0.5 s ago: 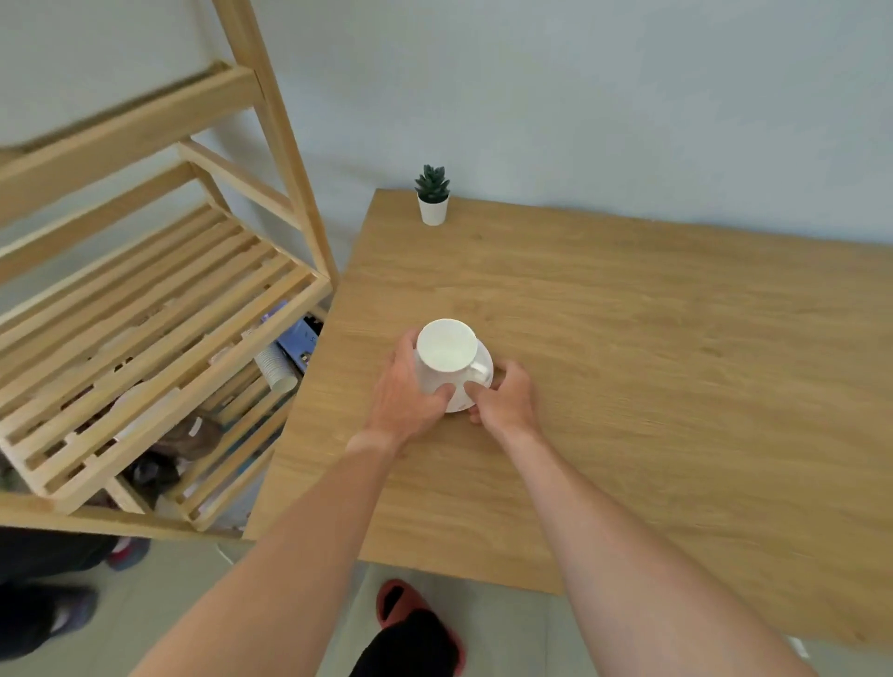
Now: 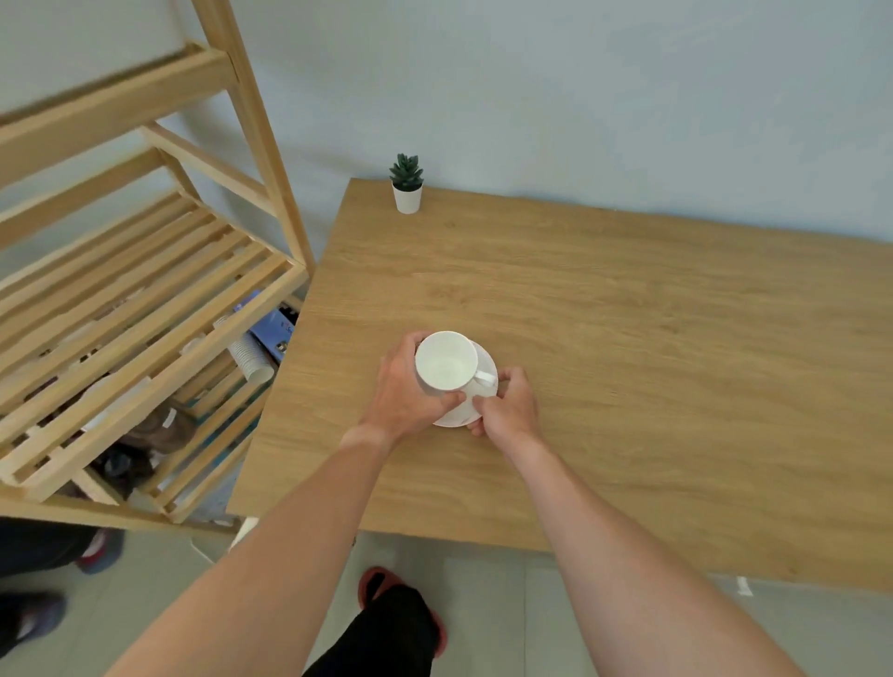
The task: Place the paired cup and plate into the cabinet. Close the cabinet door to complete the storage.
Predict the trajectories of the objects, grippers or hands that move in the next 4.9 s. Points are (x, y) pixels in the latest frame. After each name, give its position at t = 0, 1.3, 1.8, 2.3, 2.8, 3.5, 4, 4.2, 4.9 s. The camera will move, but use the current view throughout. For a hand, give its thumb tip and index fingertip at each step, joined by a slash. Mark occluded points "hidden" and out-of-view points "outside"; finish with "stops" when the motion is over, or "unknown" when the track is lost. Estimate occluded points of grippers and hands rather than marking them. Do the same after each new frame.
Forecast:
white cup: (448, 366) (564, 588) (530, 512) (528, 483) (529, 495) stops
white saucer: (465, 391) (580, 619) (540, 539) (536, 510) stops
white cabinet door: hidden (457, 607) (457, 607) (457, 607) (457, 607) (457, 607) (457, 607) outside outside
left hand: (462, 397)/(433, 340) (573, 623)/(545, 559) (538, 533)/(517, 492) (535, 503)/(514, 465) (533, 526)/(500, 478) outside outside outside outside
right hand: (483, 404)/(489, 382) (587, 609)/(593, 587) (552, 532)/(559, 520) (546, 500)/(557, 497) (564, 528)/(575, 516) outside outside outside outside

